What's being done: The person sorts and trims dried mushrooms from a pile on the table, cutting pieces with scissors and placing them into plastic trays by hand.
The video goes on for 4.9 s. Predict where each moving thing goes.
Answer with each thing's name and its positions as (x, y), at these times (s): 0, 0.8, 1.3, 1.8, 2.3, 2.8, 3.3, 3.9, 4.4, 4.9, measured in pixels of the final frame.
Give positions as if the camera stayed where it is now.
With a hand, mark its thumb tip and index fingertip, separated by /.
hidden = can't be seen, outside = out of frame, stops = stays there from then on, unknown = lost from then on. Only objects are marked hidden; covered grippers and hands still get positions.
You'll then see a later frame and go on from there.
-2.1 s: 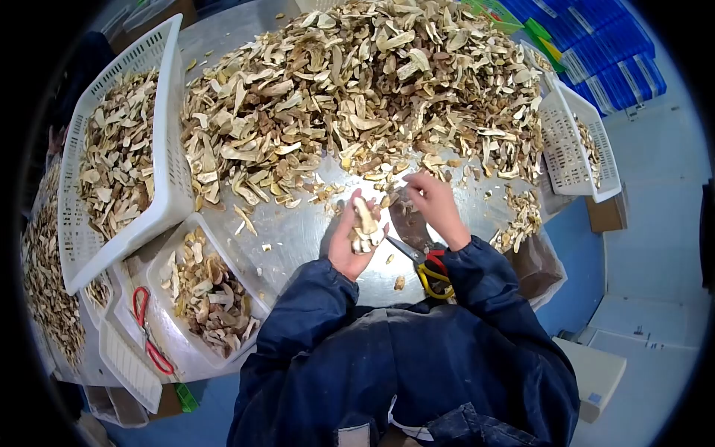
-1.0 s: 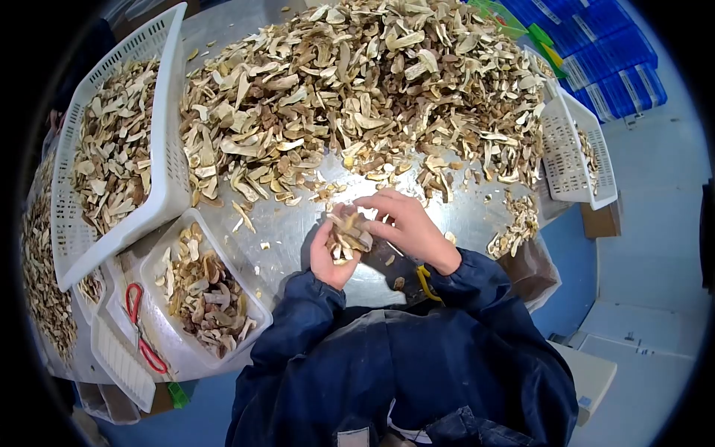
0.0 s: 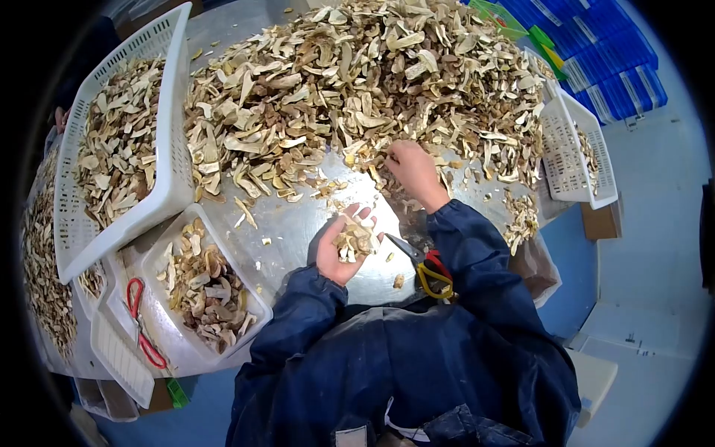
handful of dried mushroom slices: (353, 240) (355, 240) (358, 240) (274, 285) (167, 300) hidden hidden hidden hidden hidden
small pale mushroom slice: hidden (430, 148) (407, 150) (424, 168) (422, 185) (411, 196) (402, 211) (414, 249) (438, 247) (453, 250)
left hand: (342, 217)/(354, 205) (342, 216)/(355, 206) (346, 216)/(360, 207) (254, 265)/(259, 249) (139, 292)/(142, 275) (194, 288)/(184, 277) (238, 280)/(234, 275) (417, 254)/(415, 248) (437, 244)/(431, 259) (429, 244)/(424, 260)
right hand: (389, 160)/(393, 152) (435, 150)/(436, 159) (401, 153)/(405, 148) (425, 168)/(428, 178) (425, 183)/(429, 189) (416, 187)/(416, 194) (409, 215)/(403, 214) (428, 249)/(426, 251) (443, 244)/(439, 252) (451, 231)/(447, 249)

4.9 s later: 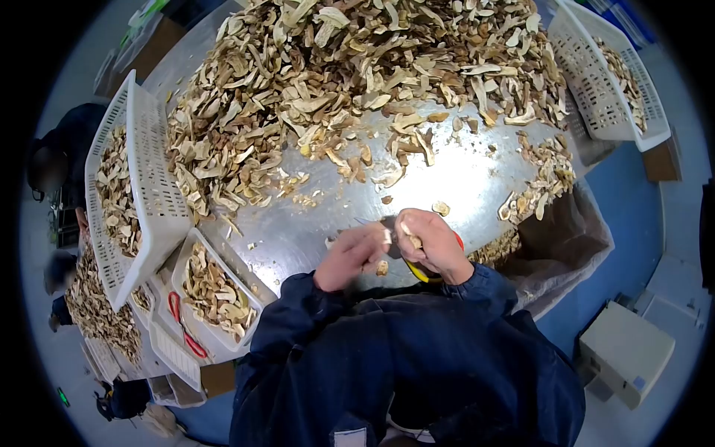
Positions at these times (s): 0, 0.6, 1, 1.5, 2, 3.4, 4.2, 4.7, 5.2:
small pale mushroom slice: (412, 238) (463, 203) (464, 208) (459, 196) (454, 211) hidden hidden hidden hidden
cream dried mushroom slice: hidden hidden hidden hidden hidden hidden (434, 156) (418, 225) (410, 239)
left hand: (379, 234)/(381, 252) (370, 209)/(370, 190) (461, 224)/(457, 216) (450, 205)/(446, 200) (445, 215)/(444, 216) (438, 146)/(440, 143) (428, 168)/(429, 156) (421, 232)/(413, 229) (409, 245)/(404, 254)
right hand: (408, 214)/(404, 237) (469, 183)/(462, 197) (499, 187)/(467, 169) (486, 195)/(472, 198) (460, 207)/(457, 210) (473, 192)/(469, 192) (473, 182)/(464, 182) (427, 228)/(427, 229) (419, 241)/(423, 249)

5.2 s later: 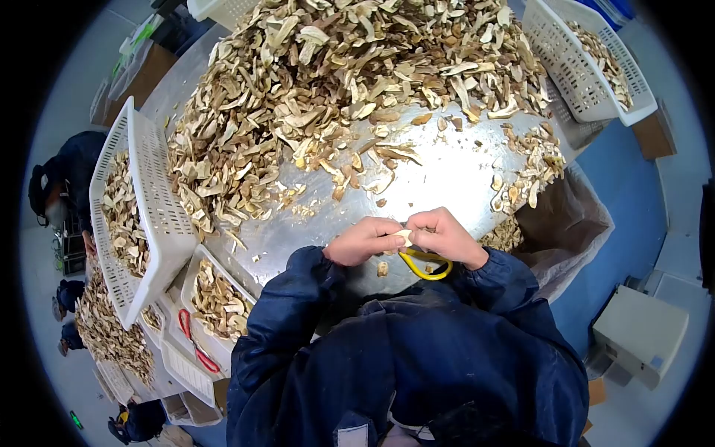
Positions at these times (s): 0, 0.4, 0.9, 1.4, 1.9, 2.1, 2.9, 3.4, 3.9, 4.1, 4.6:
cream dried mushroom slice: (404, 236) (389, 234) (382, 236) (386, 218) hidden hidden hidden hidden hidden hidden hidden
small handful of mushroom pieces: hidden hidden hidden hidden (317, 257) (288, 274) (319, 240) (329, 230) (340, 227) (337, 234) (332, 226)
thin dried mushroom strip: hidden hidden hidden hidden hidden hidden (387, 151) (384, 167) (384, 156) (377, 165) (385, 162)
left hand: (403, 241)/(400, 251) (389, 240)/(390, 253) (378, 232)/(386, 247) (347, 232)/(356, 237) (298, 243)/(312, 235) (277, 252)/(283, 248) (319, 217)/(333, 204) (331, 209)/(345, 193) (340, 210)/(355, 196) (340, 213)/(354, 193) (325, 203)/(343, 184)
right hand: (413, 237)/(417, 244) (388, 233)/(398, 249) (383, 224)/(387, 239) (386, 209)/(397, 227) (355, 223)/(355, 207) (373, 274)/(371, 265) (402, 166)/(402, 157) (395, 175)/(388, 160) (392, 162)/(391, 148) (385, 172)/(389, 161) (396, 164)/(400, 163)

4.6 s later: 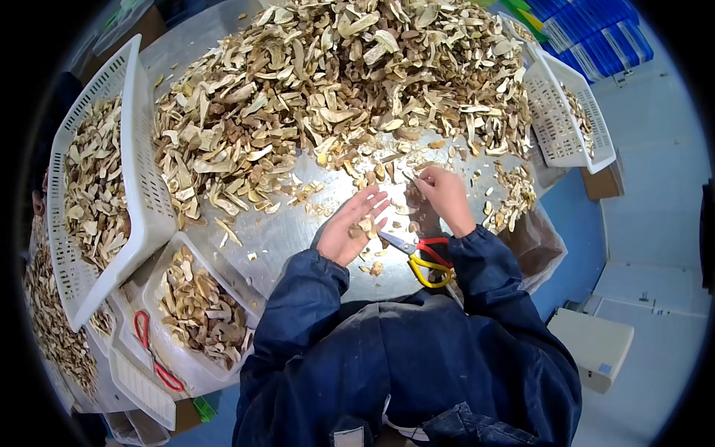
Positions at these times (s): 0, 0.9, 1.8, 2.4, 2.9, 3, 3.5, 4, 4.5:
small handful of mushroom pieces: (362, 228) (362, 233) (350, 241) hidden hidden hidden hidden (357, 243) (355, 240)
narrow dried mushroom slice: hidden hidden (362, 193) (366, 215) hidden hidden hidden hidden hidden
pale dried mushroom piece: hidden hidden hidden hidden (382, 159) (383, 160) (372, 224) (390, 211) (374, 223)
left hand: (362, 203)/(376, 188) (362, 202)/(381, 200) (352, 215)/(361, 214) (363, 219)/(369, 212) (357, 215)/(367, 204) (355, 214)/(366, 203) (368, 220)/(380, 206) (366, 223)/(366, 217) (376, 232)/(371, 226)
right hand: (422, 180)/(422, 179) (404, 177)/(408, 177) (377, 195)/(382, 189) (381, 213)/(374, 210) (390, 160)/(392, 156) (388, 163)/(388, 158) (378, 215)/(364, 204) (397, 217)/(397, 213) (386, 223)/(385, 222)

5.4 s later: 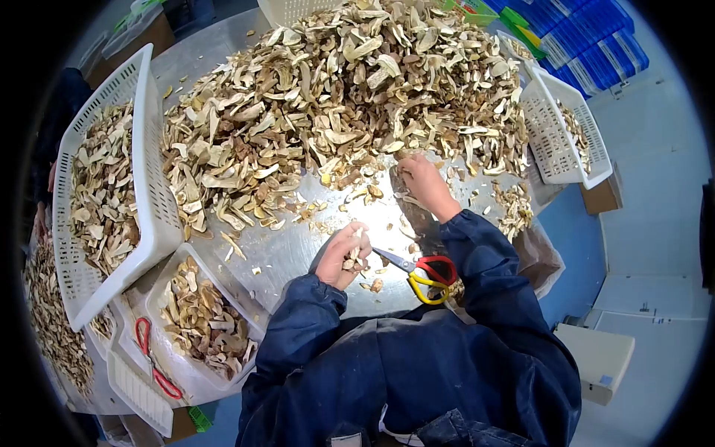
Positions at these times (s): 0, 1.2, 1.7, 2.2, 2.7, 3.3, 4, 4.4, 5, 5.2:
small handful of mushroom pieces: (353, 253) (336, 247) (325, 243) (336, 240) (346, 238) (355, 252) (356, 256) (351, 244) (352, 241) (345, 238)
long pale mushroom slice: hidden hidden (353, 195) (356, 222) (369, 217) stops
left hand: (358, 237)/(366, 230) (326, 223)/(337, 210) (311, 222)/(323, 209) (349, 233)/(349, 226) (360, 235)/(354, 228) (359, 234)/(358, 224) (359, 233)/(358, 227) (362, 236)/(356, 227) (363, 235)/(355, 224) (357, 232)/(350, 221)
right hand: (405, 173)/(402, 165) (387, 205)/(382, 203) (353, 211)/(364, 205) (363, 221)/(362, 225) (376, 224)/(377, 227) (375, 217)/(372, 224) (380, 225)/(384, 237) stops

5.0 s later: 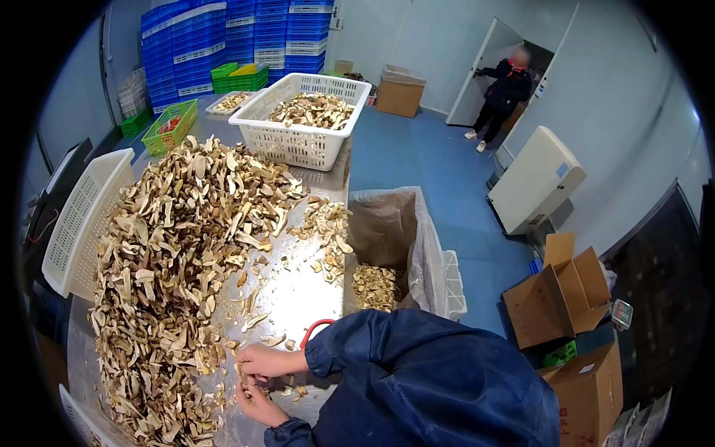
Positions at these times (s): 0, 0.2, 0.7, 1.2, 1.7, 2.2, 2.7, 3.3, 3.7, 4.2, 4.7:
long pale mushroom slice: (241, 373) (239, 373) (240, 369) (242, 369) (239, 372) (242, 371) (241, 359) (247, 369) (236, 421) hidden hidden
left hand: (248, 381)/(242, 378) (246, 382)/(239, 378) (252, 380)/(246, 375) (251, 382)/(244, 376) (247, 381)/(244, 374) (254, 381)/(246, 376) (246, 382)/(249, 375) (254, 380)/(251, 375) (251, 431)/(244, 429) outside outside
right hand: (243, 369)/(250, 373) (242, 372)/(251, 374) (242, 367)/(252, 367) (249, 369)/(255, 368) (244, 376)/(254, 369) (248, 374)/(254, 368) (240, 350)/(252, 359) (240, 360)/(245, 364) (220, 424)/(190, 422) (206, 442)/outside (296, 316)/(300, 322)

